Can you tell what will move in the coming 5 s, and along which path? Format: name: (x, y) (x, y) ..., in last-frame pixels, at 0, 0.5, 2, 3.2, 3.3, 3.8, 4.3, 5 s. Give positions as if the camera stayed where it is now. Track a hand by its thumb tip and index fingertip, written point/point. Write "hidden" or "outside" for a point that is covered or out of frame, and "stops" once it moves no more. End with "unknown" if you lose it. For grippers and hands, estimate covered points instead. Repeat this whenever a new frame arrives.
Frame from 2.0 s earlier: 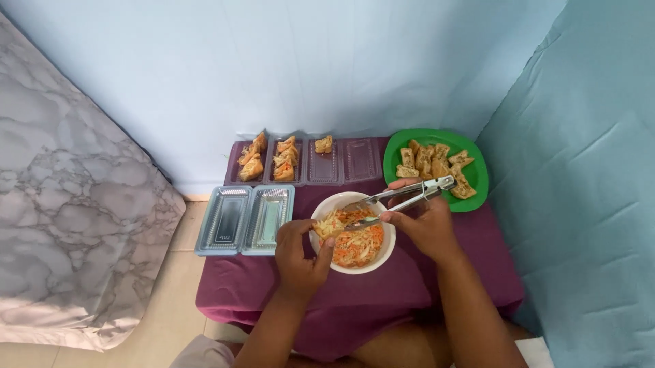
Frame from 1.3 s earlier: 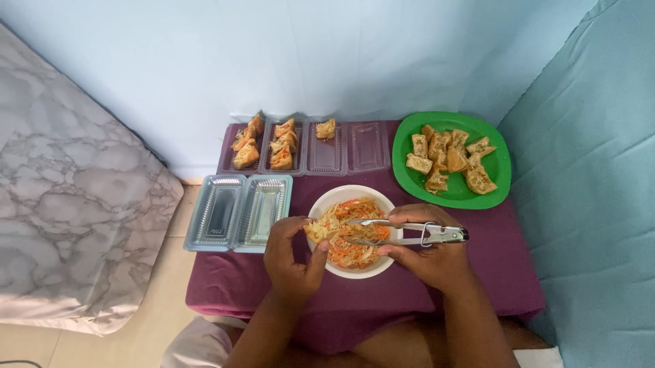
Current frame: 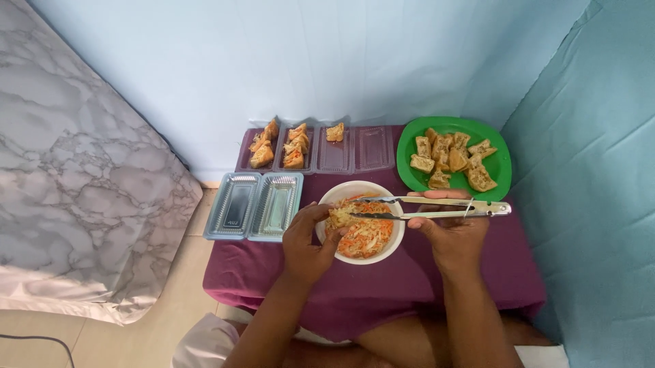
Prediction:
metal tongs: (430, 208) (419, 226) (399, 219) (403, 195) (411, 191) (411, 184) stops
right hand: (402, 220)/(427, 196) (393, 238)/(417, 221) (373, 235)/(384, 212) (377, 217)/(388, 189) (394, 205)/(396, 180) (414, 187)/(401, 172) (417, 189)/(405, 172) (421, 191)/(405, 171)

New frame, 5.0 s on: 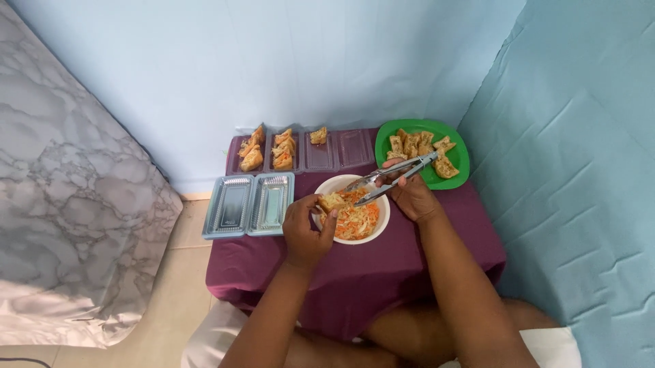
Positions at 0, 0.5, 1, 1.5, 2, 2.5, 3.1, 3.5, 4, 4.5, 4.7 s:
metal tongs: (394, 175) (392, 176) (392, 177) (411, 176) (398, 187) (418, 180) (411, 186) (404, 201) (407, 198) (405, 200) (414, 195)
right hand: (400, 177)/(385, 164) (399, 178)/(385, 164) (398, 179)/(386, 165) (392, 200)/(393, 173) (381, 207)/(381, 190) (392, 192)/(405, 178) (384, 199)/(396, 181) (371, 213)/(382, 196) (372, 205)/(386, 191) (373, 207)/(386, 194) (383, 199)/(397, 186)

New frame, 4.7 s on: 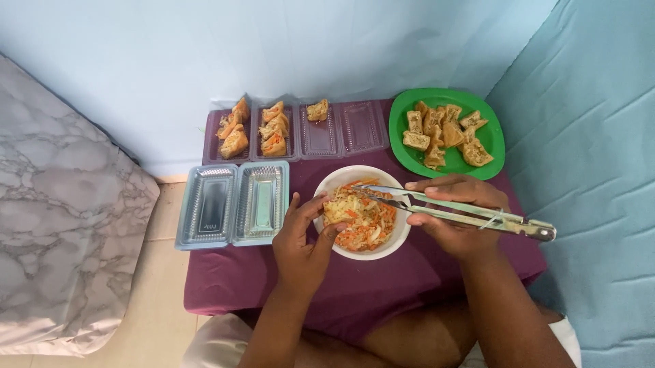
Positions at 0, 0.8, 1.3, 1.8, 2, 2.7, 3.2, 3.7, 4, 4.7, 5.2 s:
metal tongs: (450, 212) (447, 220) (441, 226) (435, 229) (457, 215) (448, 231) (435, 247) (456, 220) (456, 224) (459, 214) (454, 223)
right hand: (405, 215)/(425, 197) (395, 222)/(417, 207) (389, 235)/(410, 218) (390, 238)/(405, 223) (411, 221)/(431, 203) (397, 226)/(422, 206) (391, 241)/(404, 233) (409, 232)/(430, 211) (410, 246)/(431, 218) (412, 230)/(431, 210) (404, 246)/(425, 217)

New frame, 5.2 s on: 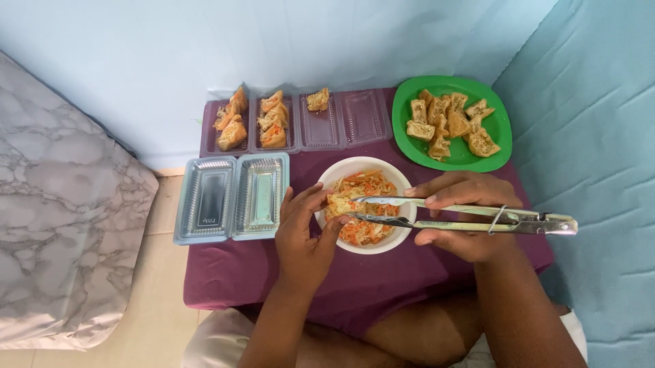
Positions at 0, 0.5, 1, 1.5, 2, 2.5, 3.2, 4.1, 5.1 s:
metal tongs: (461, 216) (459, 212) (461, 213) (483, 201) (474, 200) (461, 217) (447, 203) (430, 183) (421, 177)
stuffed fried tofu piece: (343, 204) (345, 204) (343, 204) (345, 202) (346, 202) (346, 202) (342, 199) (353, 195) (353, 213)
left hand: (348, 215)/(330, 191) (349, 215)/(332, 193) (348, 215)/(331, 192) (349, 213)/(332, 191) (349, 214)/(332, 192) (350, 215)/(332, 192) (348, 212)/(329, 189) (357, 211)/(334, 194) (355, 227)/(331, 208)
right hand: (408, 240)/(429, 209) (407, 225)/(427, 208) (409, 231)/(430, 208) (429, 208)/(451, 192) (420, 207)/(443, 192) (405, 235)/(426, 212) (402, 220)/(420, 192) (401, 195)/(426, 168) (424, 174)/(411, 156)

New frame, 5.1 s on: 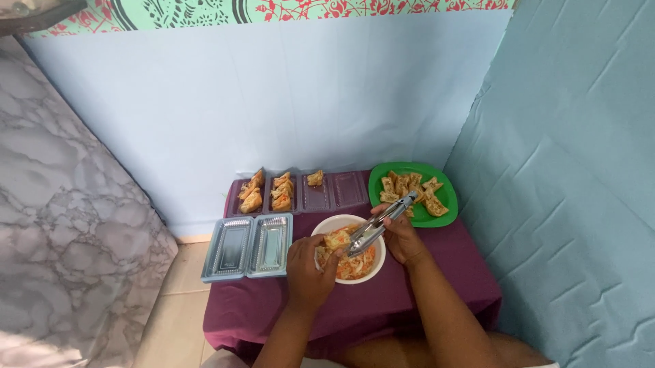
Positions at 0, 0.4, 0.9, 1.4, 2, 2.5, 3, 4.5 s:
metal tongs: (382, 223) (379, 223) (380, 221) (389, 227) (382, 240) (414, 223) (408, 228) (405, 241)
left hand: (338, 251)/(323, 238) (334, 250)/(320, 238) (329, 249)/(314, 238) (326, 246)/(311, 235) (329, 248)/(314, 236) (338, 252)/(326, 239) stops
right hand: (383, 220)/(375, 211) (383, 215)/(374, 209) (377, 218)/(373, 210) (368, 239)/(379, 219) (363, 251)/(366, 235) (395, 232)/(405, 220) (385, 242)/(394, 222) (380, 249)/(393, 237)

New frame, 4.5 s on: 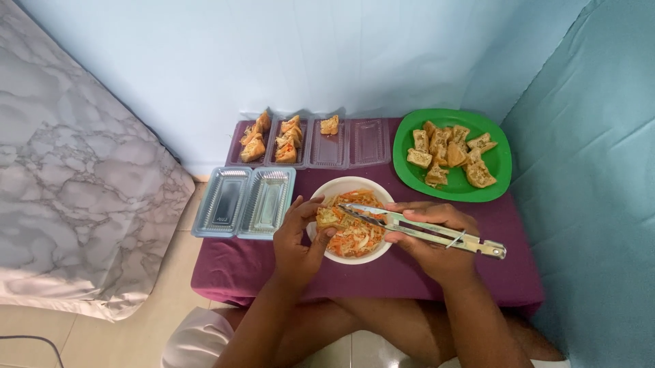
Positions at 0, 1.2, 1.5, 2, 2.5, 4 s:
metal tongs: (422, 229) (413, 226) (378, 239) (410, 220) (418, 225) (416, 219)
stuffed fried tofu piece: (330, 218) (321, 217) (321, 216) (316, 213) (328, 216) (323, 214)
left hand: (335, 228)/(323, 208) (320, 226)/(310, 206) (319, 226)/(308, 206) (314, 223)/(306, 205) (331, 225)/(319, 207) (323, 224)/(312, 207)
right hand: (385, 235)/(407, 221) (375, 240)/(387, 215) (354, 245)/(355, 222) (375, 230)/(388, 213) (376, 237)/(398, 218) (377, 226)/(395, 209)

